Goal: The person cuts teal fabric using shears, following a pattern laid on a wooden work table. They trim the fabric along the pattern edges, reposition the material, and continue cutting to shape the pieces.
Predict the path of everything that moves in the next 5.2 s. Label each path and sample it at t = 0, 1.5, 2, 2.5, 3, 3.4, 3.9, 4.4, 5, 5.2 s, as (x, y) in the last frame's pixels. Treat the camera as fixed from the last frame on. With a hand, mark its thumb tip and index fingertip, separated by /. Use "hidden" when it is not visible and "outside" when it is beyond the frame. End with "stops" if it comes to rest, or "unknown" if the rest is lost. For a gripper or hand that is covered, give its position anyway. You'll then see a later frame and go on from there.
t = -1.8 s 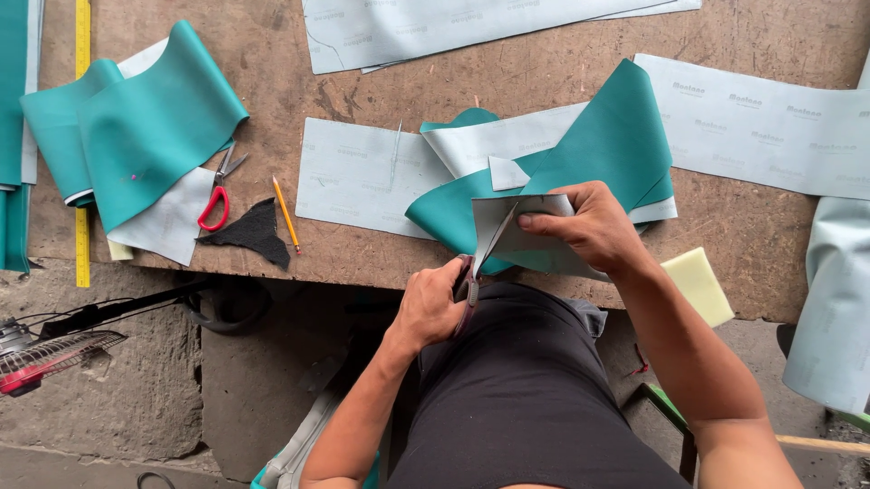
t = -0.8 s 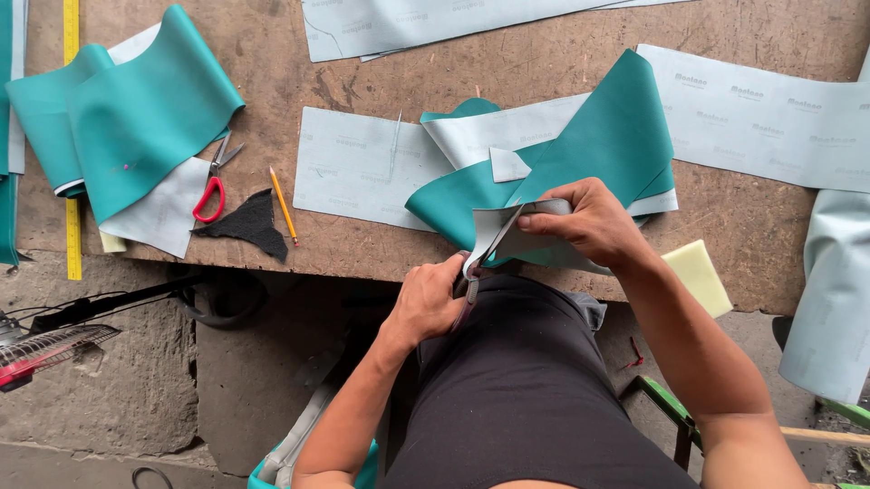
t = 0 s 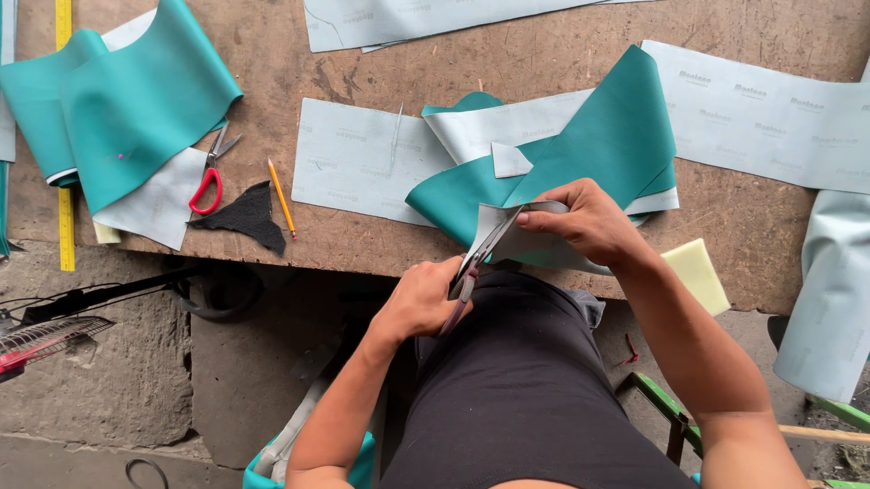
large dark-handled shears: (470, 265) (468, 261) (468, 263) (460, 260) (465, 266) (466, 267) (466, 259) (466, 261) (462, 225) (487, 201)
left hand: (472, 302)/(458, 290) (466, 288)/(444, 283) (461, 293)/(443, 285) (447, 294)/(435, 279) (449, 297)/(440, 282) (450, 296)/(441, 283) (458, 290)/(444, 278) (455, 289)/(442, 280) (488, 243)/(479, 210) (512, 227)/(500, 198)
right hand: (513, 221)/(516, 224) (504, 237)/(506, 241) (508, 245)/(504, 244) (509, 248)/(508, 249) (511, 256)/(503, 253) (515, 258)/(508, 255) (511, 236)/(508, 234) (509, 242)/(508, 238) (523, 217)/(521, 201) (527, 228)/(526, 200)

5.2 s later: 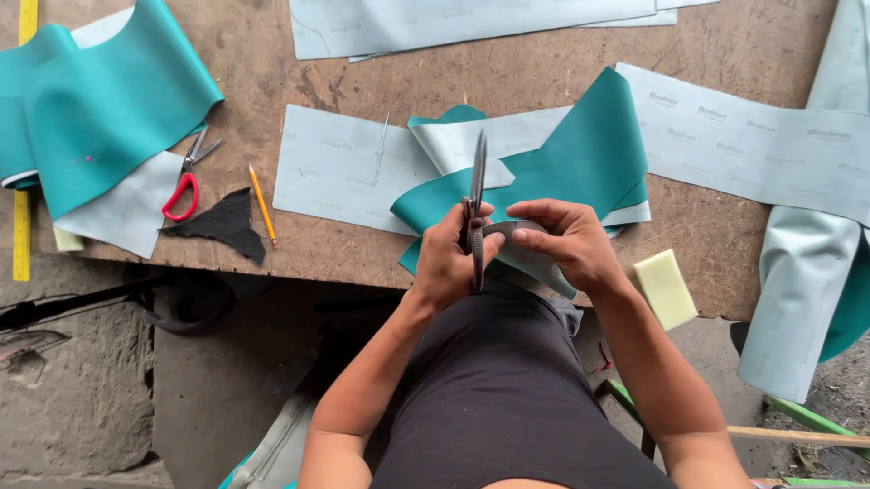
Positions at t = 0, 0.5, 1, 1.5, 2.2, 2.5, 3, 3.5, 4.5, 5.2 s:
large dark-handled shears: (476, 211) (490, 224) (494, 235) (502, 240) (508, 233) (503, 242) (500, 244) (493, 242) (477, 216) (460, 261)
teal fabric strip with pale backing: (560, 171) (567, 168) (566, 171) (574, 170) (573, 170) (570, 167) (567, 168) (571, 170) (580, 173) (577, 176)
left hand: (501, 236)/(489, 208) (524, 229)/(508, 205) (524, 229)/(512, 216) (525, 234)/(524, 223) (522, 235)/(511, 230) (488, 267)/(483, 251) (477, 268)/(476, 252) (469, 269)/(469, 254) (506, 246)/(500, 223) (419, 287)/(422, 267)
right hand: (514, 237)/(513, 210) (536, 223)/(542, 197) (530, 229)/(538, 205) (537, 232)/(539, 206) (535, 230)/(536, 219) (543, 223)/(546, 213) (544, 224)/(547, 216) (538, 224)/(542, 220) (533, 237)/(532, 233) (523, 266)/(530, 258)

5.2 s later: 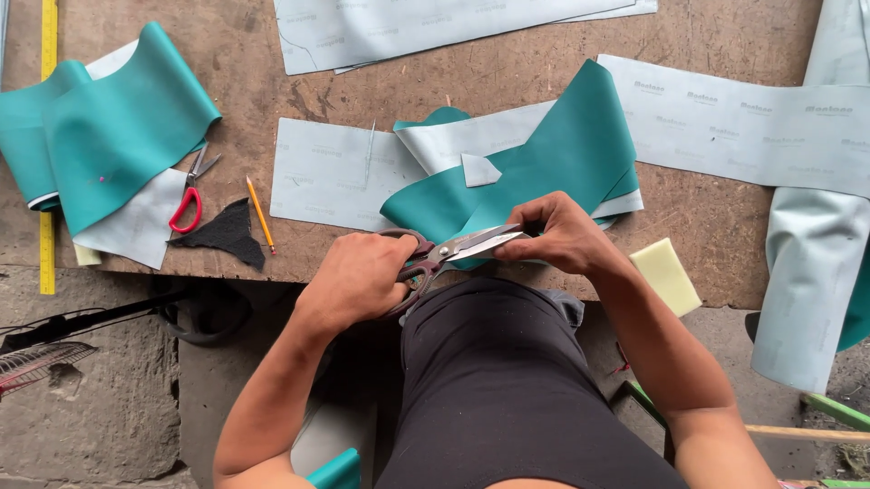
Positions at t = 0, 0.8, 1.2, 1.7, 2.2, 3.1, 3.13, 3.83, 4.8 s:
large dark-handled shears: (438, 255) (434, 248) (463, 228) (435, 253) (439, 253) (430, 255) (429, 255) (449, 234) outside
teal fabric strip with pale backing: (544, 164) (538, 166) (540, 166) (535, 166) (540, 163) (537, 158) (537, 159) (565, 156) (516, 193)
left hand: (398, 282)/(402, 263) (398, 269)/(402, 258) (467, 262)/(457, 244) (397, 283)/(405, 252) (401, 279)/(408, 251) (387, 281)/(393, 261) (386, 281)/(392, 261) (477, 251)/(469, 235) outside
right hand: (498, 256)/(505, 249) (493, 256)/(496, 248) (486, 254)/(488, 246) (499, 241)/(496, 231) (500, 240)/(498, 229) (495, 242)/(494, 234) (495, 242)/(494, 234) (505, 261)/(499, 221) (592, 162)/(622, 144)

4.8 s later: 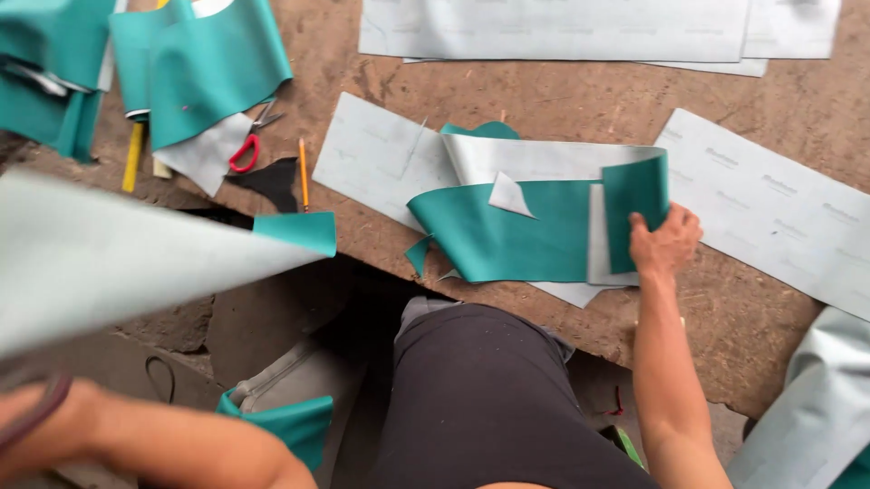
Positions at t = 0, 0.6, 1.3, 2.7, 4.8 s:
large dark-handled shears: (34, 412) (643, 239) (406, 253) (364, 212) (451, 178)
teal fabric strip with pale backing: (530, 234) (511, 240) (507, 265) (504, 213) (504, 213)
teal fabric strip with pale backing: (775, 206) (775, 206) (775, 206) (856, 232) (717, 200)
pale yellow foam block: (666, 352) (666, 352) (686, 312) (701, 325) (701, 325)
left hand: outside/(17, 408) (614, 263)/(622, 242) (422, 267)/(401, 253) (396, 218)/(363, 202) (453, 191)/(434, 176)
right hand: (636, 214)/(674, 205) (631, 282)/(639, 284) (591, 261)/(610, 250) (749, 219)/(799, 222) (762, 248)/(805, 262)

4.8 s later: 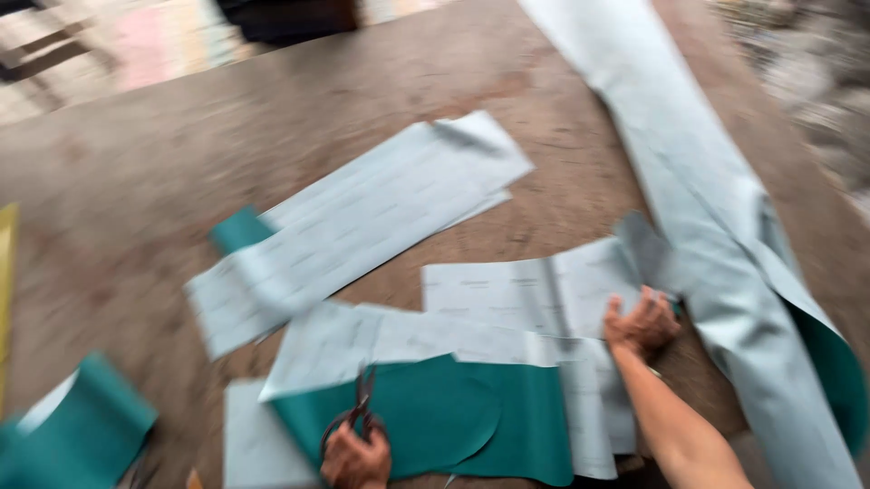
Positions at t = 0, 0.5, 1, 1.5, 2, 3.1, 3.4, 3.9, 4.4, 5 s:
large dark-handled shears: (360, 412) (365, 408) (363, 408) (455, 412) (519, 484) outside outside outside outside outside
teal fabric strip with pale backing: (557, 292) (556, 285) (554, 279) (571, 319) (601, 420) (565, 390) (581, 396) (596, 397) (569, 391) (558, 393)
left hand: (370, 422)/(344, 422) (375, 425)/(352, 426) (374, 424)/(350, 423) (483, 417)/(461, 408) outside/(526, 467) outside outside outside outside outside

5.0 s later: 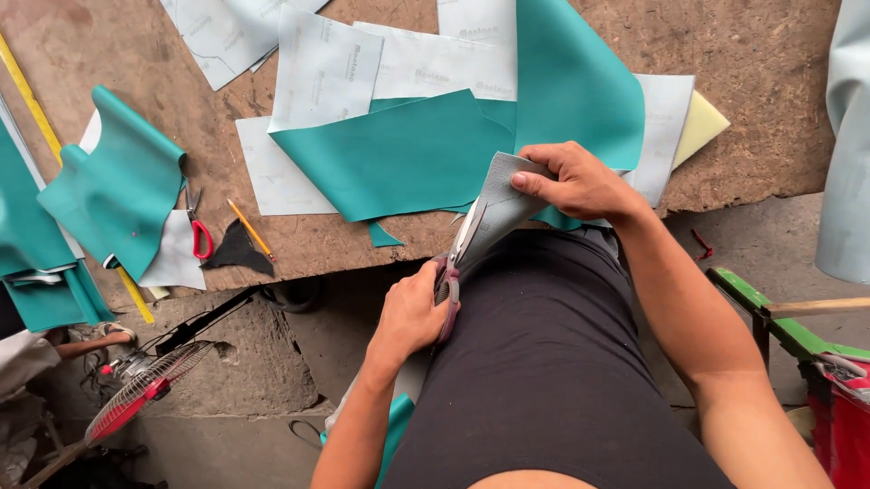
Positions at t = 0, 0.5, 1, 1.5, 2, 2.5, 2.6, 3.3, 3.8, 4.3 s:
large dark-handled shears: (453, 265) (450, 271) (448, 276) (440, 284) (440, 282) (442, 271) stops
teal fabric strip with pale backing: (571, 102) (571, 107) (574, 114) (575, 123) (572, 122) (565, 112) stops
left hand: (460, 289)/(441, 278) (456, 295)/(436, 292) (446, 304)/(429, 295) (429, 314)/(421, 296) (425, 305)/(418, 288) (427, 299)/(414, 283) (430, 298)/(418, 282) (421, 299)/(412, 283) stops
right hand: (516, 177)/(521, 188) (519, 184)/(521, 192) (509, 205)/(505, 207) (499, 204)/(500, 214) (490, 206)/(492, 219) (484, 201)/(483, 213) (481, 202)/(479, 213) (519, 229)/(483, 219) (520, 236)/(479, 226) (507, 228)/(478, 211)

